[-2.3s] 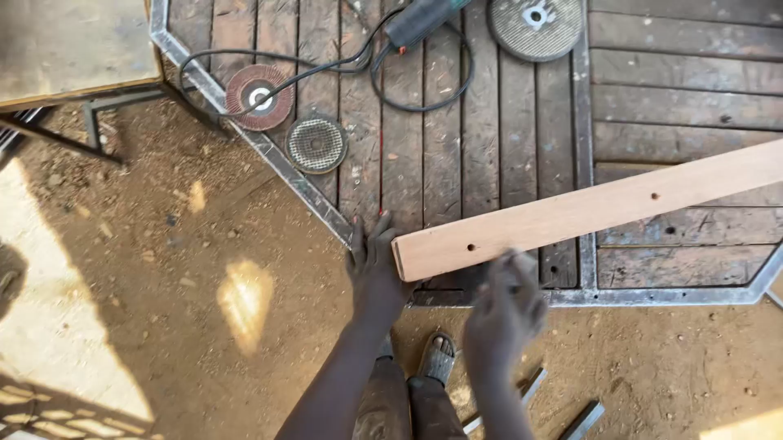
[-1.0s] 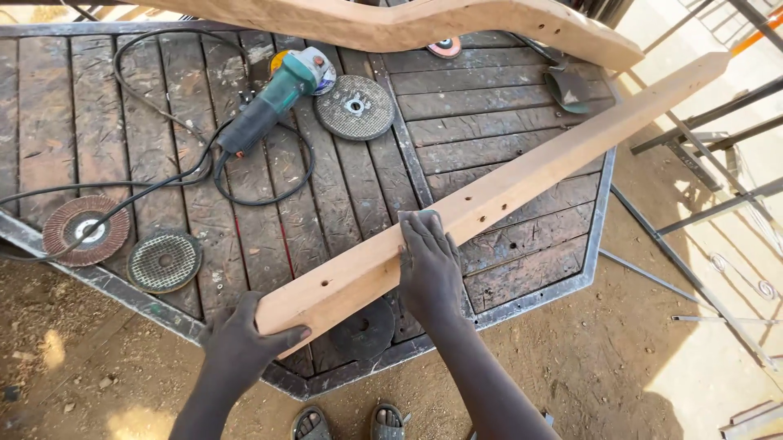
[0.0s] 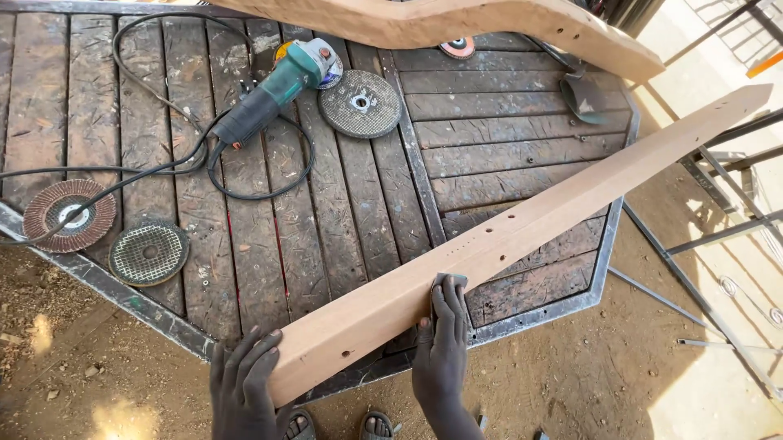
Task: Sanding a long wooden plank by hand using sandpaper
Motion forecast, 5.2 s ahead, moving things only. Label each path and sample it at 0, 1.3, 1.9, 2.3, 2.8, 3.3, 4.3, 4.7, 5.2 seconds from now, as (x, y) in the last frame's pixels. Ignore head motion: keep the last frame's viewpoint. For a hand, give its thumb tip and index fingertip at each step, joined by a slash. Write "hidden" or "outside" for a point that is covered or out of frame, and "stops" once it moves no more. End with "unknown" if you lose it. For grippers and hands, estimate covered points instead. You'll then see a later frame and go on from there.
long straight wooden plank: (538, 221) (467, 241) (541, 211) (534, 207) (487, 218) (477, 221) (542, 183) (553, 189) (572, 182)
small folded sandpaper piece: (450, 287) (425, 259) (414, 268) (486, 217) (447, 238) (372, 273) (510, 202) (522, 185) (516, 179)
left hand: (301, 401)/(276, 360) (297, 362)/(257, 314) (315, 364)/(282, 296) (332, 340)/(317, 289) (265, 325)/(238, 296) (224, 284)/(217, 274) (212, 281)/(211, 287) (363, 239)/(349, 238) (478, 187)/(461, 195)
right hand: (426, 319)/(439, 283) (410, 292)/(413, 262) (405, 304)/(399, 265) (478, 240)/(471, 216) (448, 262)/(442, 234) (380, 312)/(355, 274) (506, 223)/(501, 200) (526, 215)/(516, 194) (521, 216)/(508, 191)

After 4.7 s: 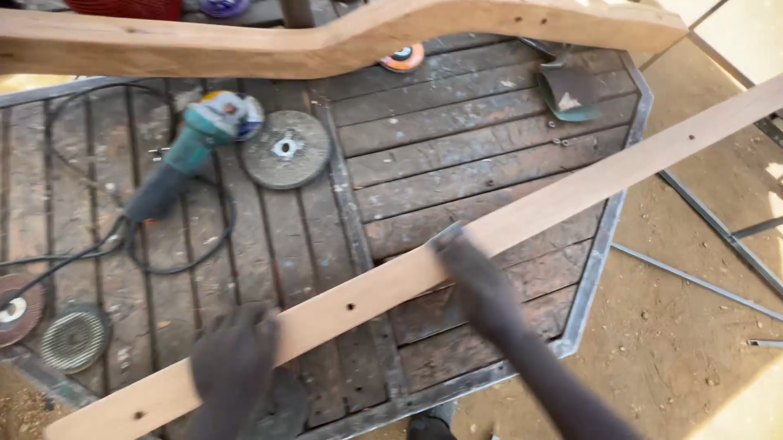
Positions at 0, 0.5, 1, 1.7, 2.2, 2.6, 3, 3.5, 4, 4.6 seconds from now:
long straight wooden plank: (502, 229) (534, 212) (552, 202) (484, 242) (494, 236) (535, 215) (670, 164) (672, 168) (672, 168) (617, 190)
small folded sandpaper piece: (448, 238) (445, 228) (487, 219) (614, 172) (602, 181) (708, 147) (753, 129) outside outside outside
left hand: (271, 316)/(266, 310) (411, 235)/(395, 244) (460, 248)/(431, 238) (360, 336)/(351, 278) (419, 250)/(403, 247) (640, 165)/(617, 165) (664, 147)/(643, 151) (666, 148)/(645, 162) (681, 150)/(662, 138) (684, 178)/(653, 159)
right hand: (454, 274)/(439, 251) (450, 275)/(433, 245) (503, 270)/(482, 226) (619, 198)/(608, 176) (622, 220)/(593, 182) (697, 172)/(695, 151) (750, 160)/(750, 132) outside outside outside

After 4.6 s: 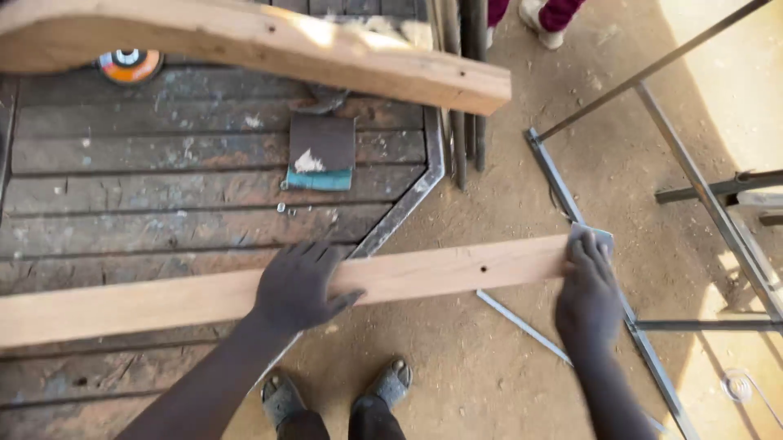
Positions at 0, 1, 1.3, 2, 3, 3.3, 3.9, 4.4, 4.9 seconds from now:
long straight wooden plank: (220, 297) (80, 321) (84, 313) (203, 302) (233, 298) (238, 300) (231, 300) (230, 298) (211, 310)
small folded sandpaper piece: (591, 241) (394, 271) (420, 267) (483, 259) (447, 278) (539, 261) (491, 265) (622, 248) (406, 266)
left hand: (357, 294)/(338, 259) (340, 278)/(323, 259) (336, 276)/(322, 261) (342, 277)/(325, 268) (346, 278)/(324, 269) (348, 276)/(325, 269) (343, 278)/(328, 271) stops
right hand: (576, 264)/(574, 243) (386, 296)/(381, 266) unknown

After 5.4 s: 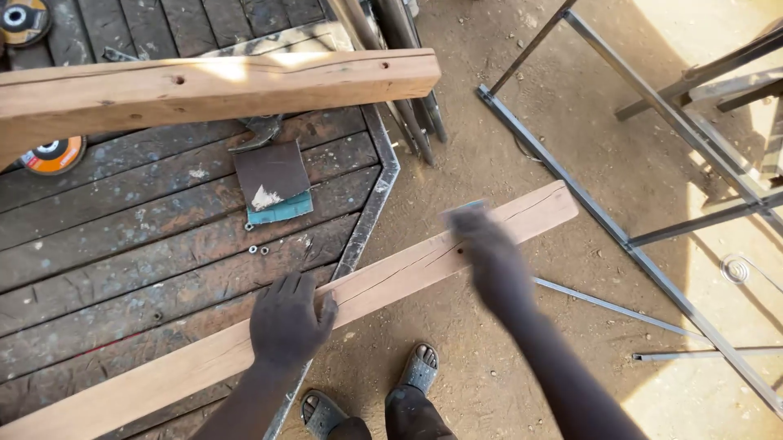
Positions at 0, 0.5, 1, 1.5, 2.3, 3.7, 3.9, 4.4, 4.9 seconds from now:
long straight wooden plank: (208, 361) (207, 360) (203, 360) (205, 346) (200, 331) (178, 303) stops
small folded sandpaper piece: (466, 216) (495, 227) (481, 248) (569, 205) (405, 262) (150, 362) (201, 357) (119, 396) (24, 431)
left hand: (329, 298)/(314, 289) (331, 299)/(314, 292) (328, 300)/(311, 292) (345, 305)/(318, 288) (234, 335)/(220, 327) (167, 426)/(134, 439) (116, 437)/outside outside (101, 436)/outside
right hand: (457, 246)/(445, 231) (466, 256)/(461, 233) (469, 276)/(461, 250) (545, 227)/(545, 207) (400, 290)/(399, 277) (146, 371)/(143, 341) (186, 365)/(159, 339) (114, 395)/(83, 392) (26, 439)/outside

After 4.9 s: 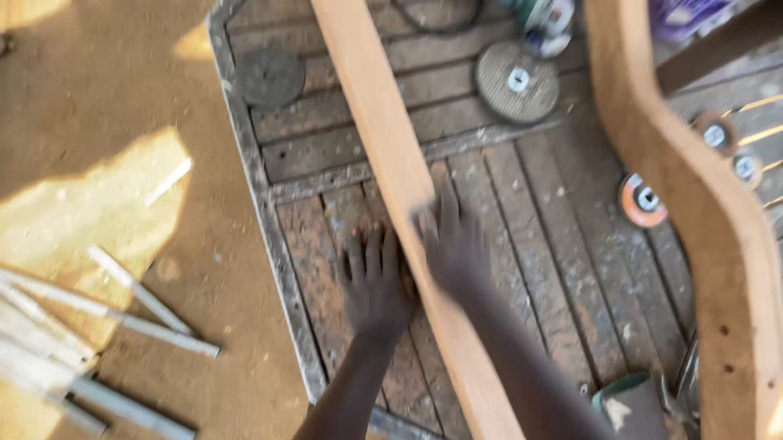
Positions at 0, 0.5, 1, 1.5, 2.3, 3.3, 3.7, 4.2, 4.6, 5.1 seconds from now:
small folded sandpaper piece: (428, 214) (391, 115) (397, 133) (366, 131) (351, 103) outside outside outside outside outside
left hand: (406, 268)/(389, 228) (404, 260)/(389, 227) (335, 138)/(324, 101) (319, 121)/(309, 96) (306, 116)/(292, 93) (299, 109)/(293, 88) (296, 104)/(290, 82) (289, 102)/(284, 84) (292, 106)/(286, 85) (296, 109)/(288, 86)
right hand: (425, 222)/(448, 189) (392, 131)/(411, 110) (377, 138)/(390, 140) (361, 135)/(393, 109) (351, 91)/(364, 88) outside outside outside outside outside

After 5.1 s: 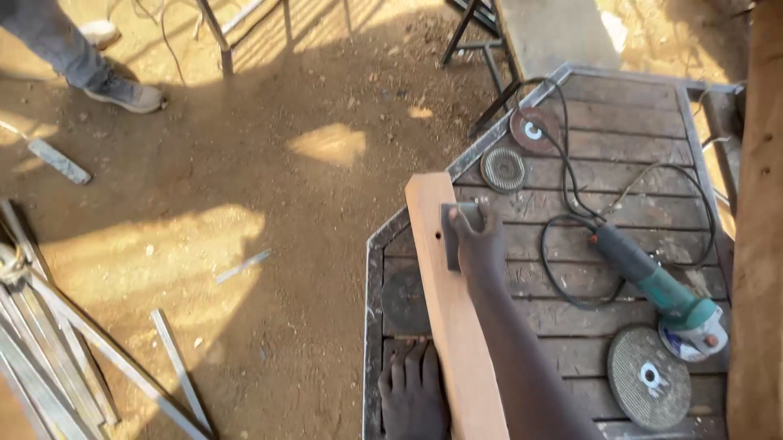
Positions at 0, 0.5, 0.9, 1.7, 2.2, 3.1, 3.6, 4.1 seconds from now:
long straight wooden plank: (462, 342) (462, 342) (462, 342) (462, 342) (520, 415) (494, 356) stops
small folded sandpaper piece: (458, 230) (449, 192) (429, 198) (445, 267) (513, 274) (481, 227) (481, 234) (474, 204)
left hand: (434, 361)/(432, 334) (432, 360)/(432, 336) (430, 358)/(430, 337) (435, 366)/(433, 340) (429, 377)/(432, 342) (444, 384)/(458, 347) (440, 389)/(461, 350) (439, 383)/(454, 341)
right hand: (456, 200)/(477, 193) (449, 178)/(470, 171) (426, 194)/(449, 176) (437, 272)/(480, 246) (486, 291)/(519, 260) (477, 237)/(496, 226) (481, 232)/(494, 231) (474, 197)/(482, 199)

